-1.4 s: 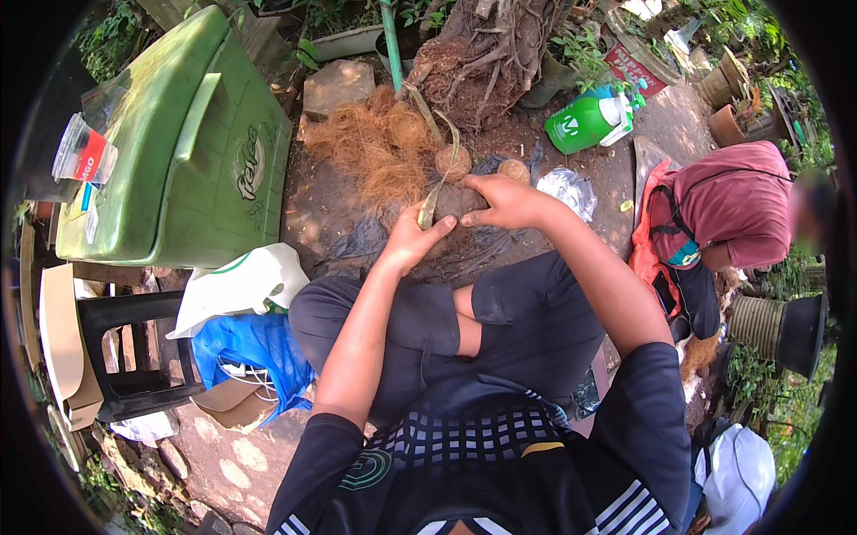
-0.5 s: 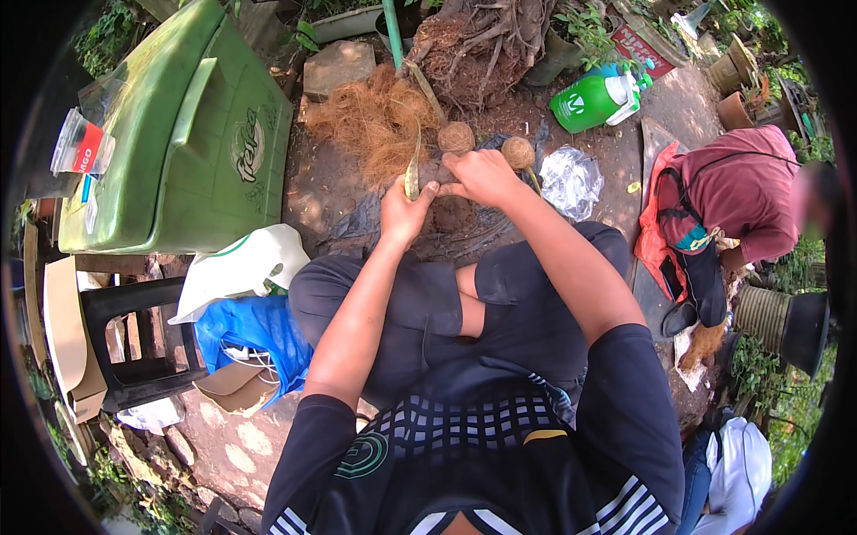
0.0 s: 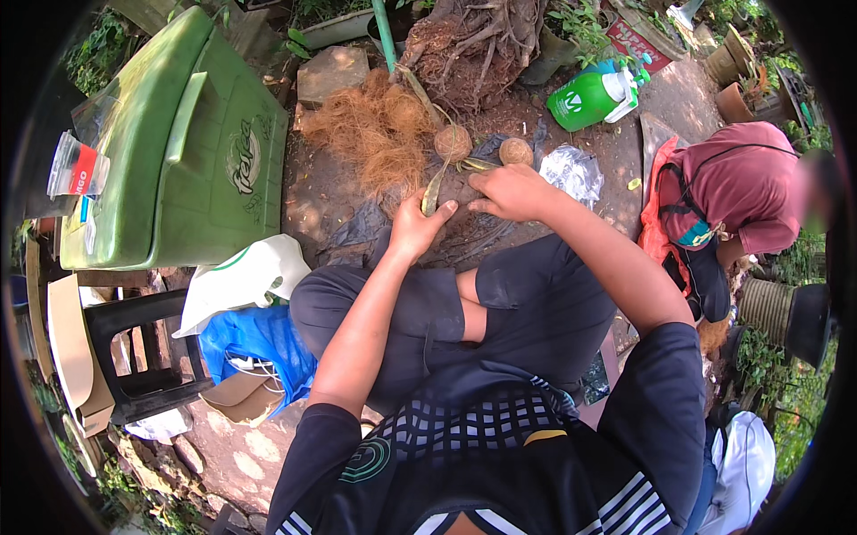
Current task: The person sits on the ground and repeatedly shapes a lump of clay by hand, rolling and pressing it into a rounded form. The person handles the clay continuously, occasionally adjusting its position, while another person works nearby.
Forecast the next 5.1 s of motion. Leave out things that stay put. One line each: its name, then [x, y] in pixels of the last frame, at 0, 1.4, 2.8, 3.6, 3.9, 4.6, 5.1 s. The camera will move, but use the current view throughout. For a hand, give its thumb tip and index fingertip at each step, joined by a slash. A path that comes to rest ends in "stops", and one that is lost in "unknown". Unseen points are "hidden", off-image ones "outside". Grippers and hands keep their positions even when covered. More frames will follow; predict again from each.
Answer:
clay ball with snake plant leaf: [438, 199] [426, 195] [417, 200] [416, 203] [419, 199] [434, 208] [439, 208]
left hand: [451, 203]/[445, 197] [442, 196]/[442, 191] [434, 208]/[416, 205] [432, 205]/[425, 201] [438, 203]/[429, 192] [445, 209]/[439, 212] [453, 215]/[444, 205]
right hand: [472, 207]/[479, 187] [449, 173]/[470, 184] [506, 175]/[527, 195] [485, 200]/[503, 209] [483, 192]/[499, 212] [467, 201]/[471, 189] [464, 214]/[468, 206]

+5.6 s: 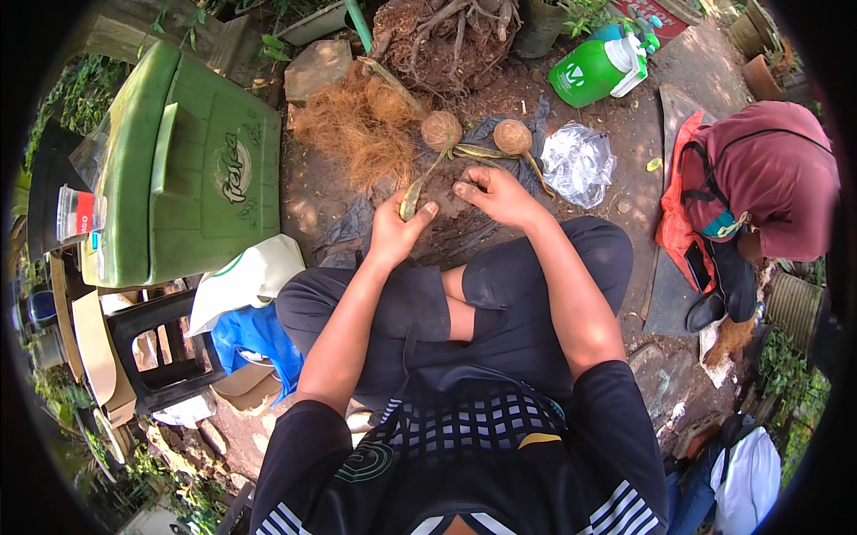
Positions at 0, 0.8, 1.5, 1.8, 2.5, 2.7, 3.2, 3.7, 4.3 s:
clay ball with snake plant leaf: [416, 203] [421, 205] [423, 205] [423, 206] [403, 202] [402, 205] [425, 214] [438, 189] [432, 193]
small piece of clay: hidden hidden hidden hidden [491, 152] [481, 161] [526, 130] [547, 111] [544, 111]
left hand: [434, 207]/[426, 201] [438, 208]/[430, 199] [439, 211]/[435, 209] [436, 208]/[436, 210] [419, 198]/[414, 204] [421, 203]/[414, 209] [442, 220]/[426, 219] [453, 194]/[442, 175] [448, 196]/[445, 188]
right hand: [456, 191]/[462, 194] [488, 156]/[483, 148] [448, 196]/[456, 200] [444, 209]/[450, 212] [486, 145]/[475, 155] [473, 158]/[478, 169] [520, 121]/[504, 128] [572, 127]/[538, 102] [556, 118]/[532, 100]

